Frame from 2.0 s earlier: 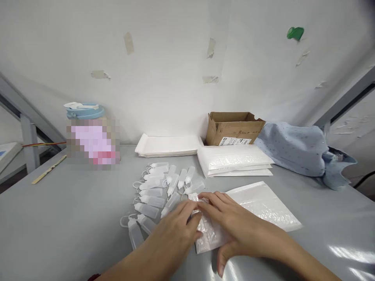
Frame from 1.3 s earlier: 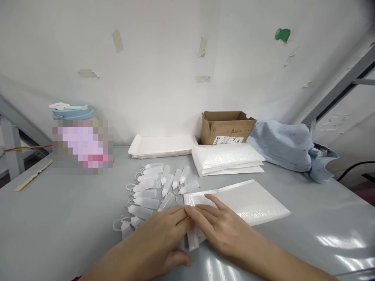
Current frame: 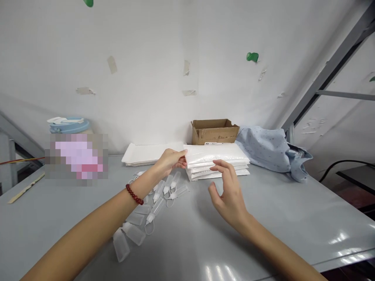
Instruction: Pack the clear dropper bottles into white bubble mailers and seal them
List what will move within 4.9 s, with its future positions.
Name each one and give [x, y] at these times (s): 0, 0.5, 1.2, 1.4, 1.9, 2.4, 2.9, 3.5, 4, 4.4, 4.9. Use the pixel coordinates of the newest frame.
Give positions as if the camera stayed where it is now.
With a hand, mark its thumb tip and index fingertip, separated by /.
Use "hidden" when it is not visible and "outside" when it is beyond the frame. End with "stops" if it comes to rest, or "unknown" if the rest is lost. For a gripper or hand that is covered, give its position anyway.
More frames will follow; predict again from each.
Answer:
white bubble mailer: [151, 153] [159, 150] [153, 145] [149, 137] [167, 204] [177, 226] [193, 217] [196, 212] [198, 216] [199, 214] [197, 210]
clear dropper bottle: hidden hidden hidden hidden hidden hidden hidden hidden [144, 191] [149, 187] [166, 206]
left hand: [190, 156]/[189, 156] [165, 156]/[161, 157] [160, 148]/[158, 144] [150, 139]/[152, 140] [169, 228]/[174, 218] [154, 195]/[155, 198] [174, 229]/[179, 224] [138, 190]/[133, 192] [143, 191]/[143, 190] [145, 187]/[144, 179] [170, 209]/[173, 206]
right hand: [215, 182]/[209, 170] [212, 182]/[208, 166] [210, 178]/[204, 160] [209, 178]/[204, 160] [210, 192]/[200, 185] [200, 197]/[203, 194] [192, 242]/[176, 197] [196, 228]/[180, 195] [190, 228]/[180, 196] [189, 227]/[179, 193] [190, 225]/[178, 192]

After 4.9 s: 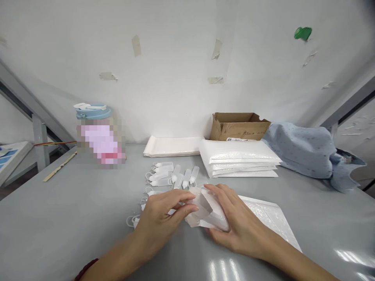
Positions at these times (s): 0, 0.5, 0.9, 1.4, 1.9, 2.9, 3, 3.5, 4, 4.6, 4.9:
white bubble mailer: [245, 217] [246, 217] [246, 215] [253, 220] [247, 218] [244, 221] [247, 220] [252, 228] [251, 228] [254, 228] [255, 229]
clear dropper bottle: hidden [163, 172] [165, 168] [206, 211] hidden hidden hidden hidden hidden hidden hidden
clear dropper bottle: hidden hidden hidden hidden [167, 173] [197, 194] [197, 198] hidden hidden hidden hidden
left hand: [195, 206]/[197, 203] [163, 176]/[166, 167] [163, 173]/[166, 164] [206, 218]/[214, 230] [164, 174]/[171, 165] [195, 206]/[202, 196] [197, 208]/[200, 200] [203, 220]/[207, 232] [214, 210]/[221, 253] [203, 221]/[204, 223] [201, 219]/[200, 230]
right hand: [215, 225]/[203, 189] [216, 217]/[207, 185] [216, 215]/[209, 182] [212, 222]/[205, 187] [214, 220]/[207, 185] [211, 202]/[204, 184] [216, 194]/[207, 194] [217, 196]/[215, 205] [214, 197]/[213, 207] [218, 195]/[220, 200] [218, 224]/[221, 227]

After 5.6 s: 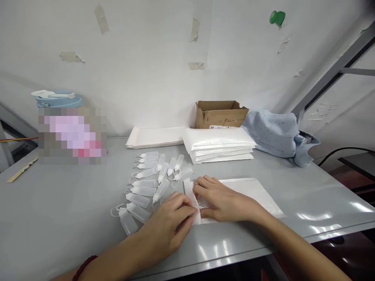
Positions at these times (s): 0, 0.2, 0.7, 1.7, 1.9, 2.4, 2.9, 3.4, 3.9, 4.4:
white bubble mailer: [233, 200] [231, 201] [235, 199] [255, 195] [240, 165] [221, 134] stops
white bubble mailer: [156, 137] [156, 137] [156, 137] [156, 137] [156, 137] [156, 137] [156, 137] [160, 133] [158, 129] [138, 107]
left hand: [192, 216]/[201, 222] [190, 212]/[197, 219] [189, 213]/[195, 199] [194, 193]/[198, 200] [202, 164]/[195, 177] [196, 131]/[193, 136] [184, 135]/[183, 136] [161, 142]/[159, 139] [151, 137]/[151, 141] [116, 135]/[119, 140]
right hand: [201, 213]/[199, 205] [203, 202]/[198, 200] [203, 206]/[196, 197] [216, 193]/[206, 189] [220, 166]/[223, 154] [222, 152]/[220, 138] [237, 147]/[222, 135] [233, 143]/[226, 134] [230, 146]/[225, 135] [230, 146]/[224, 135]

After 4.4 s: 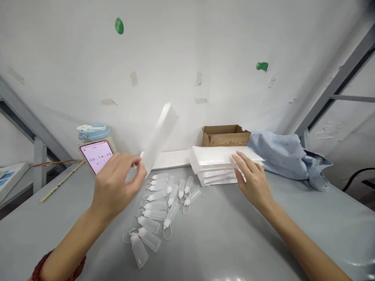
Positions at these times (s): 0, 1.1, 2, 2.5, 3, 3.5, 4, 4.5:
white bubble mailer: [158, 139] [213, 224] [225, 207] [245, 206] [239, 210] [237, 211] [227, 212] [224, 214]
clear dropper bottle: [192, 197] hidden hidden [191, 202] [188, 206] [191, 197] [195, 202] [203, 203]
left hand: [139, 160]/[141, 164] [181, 208]/[181, 217] [189, 207]/[184, 203] [179, 203]/[178, 210] [178, 202]/[178, 209] [188, 211]/[188, 218] [184, 204]/[185, 206] [189, 211]/[180, 220]
right hand: [237, 168]/[230, 158] [218, 202]/[213, 204] [226, 214]/[211, 198] [231, 216]/[214, 197] [224, 225]/[207, 199] [220, 231]/[203, 199] [219, 236]/[200, 198] [211, 233]/[196, 203]

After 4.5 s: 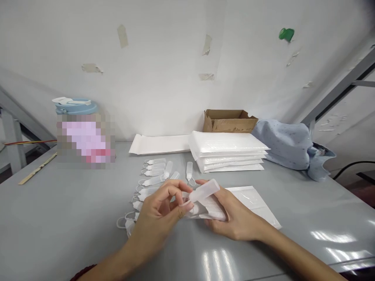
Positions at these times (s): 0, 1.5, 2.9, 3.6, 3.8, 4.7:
white bubble mailer: [234, 208] [232, 199] [235, 210] [239, 215] [237, 215] [238, 224]
left hand: [189, 200]/[179, 210] [168, 193]/[167, 205] [186, 218]/[194, 228] [193, 218]/[199, 218] [191, 220]/[197, 220] [199, 229]/[208, 230]
right hand: [211, 221]/[196, 190] [220, 212]/[204, 179] [205, 240]/[187, 201] [196, 242]/[191, 195] [204, 200]/[204, 199] [205, 197]/[206, 209]

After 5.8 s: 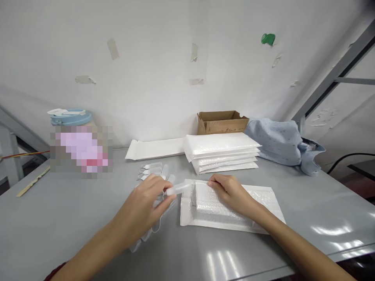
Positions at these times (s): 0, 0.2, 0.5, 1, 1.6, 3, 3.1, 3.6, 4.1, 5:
white bubble mailer: [233, 206] [226, 208] [223, 219] [223, 222] [221, 216] [222, 205] [221, 205] [223, 217] [225, 213] [228, 213]
clear dropper bottle: [179, 188] [181, 207] hidden hidden hidden hidden hidden hidden hidden hidden
left hand: [173, 192]/[173, 192] [173, 208]/[176, 212] [181, 215]/[187, 222] [184, 227]/[187, 243] [182, 221]/[185, 237] [172, 219]/[183, 210] [172, 211]/[180, 205] [177, 218]/[182, 204] [184, 238]/[182, 227] [174, 256]/[195, 254]
right hand: [211, 181]/[215, 192] [206, 184]/[209, 196] [198, 193]/[203, 206] [198, 194]/[204, 208] [198, 194]/[200, 205] [222, 180]/[223, 191] [210, 184]/[211, 193] [202, 227]/[205, 231] [206, 228]/[201, 227] [201, 214]/[184, 205]

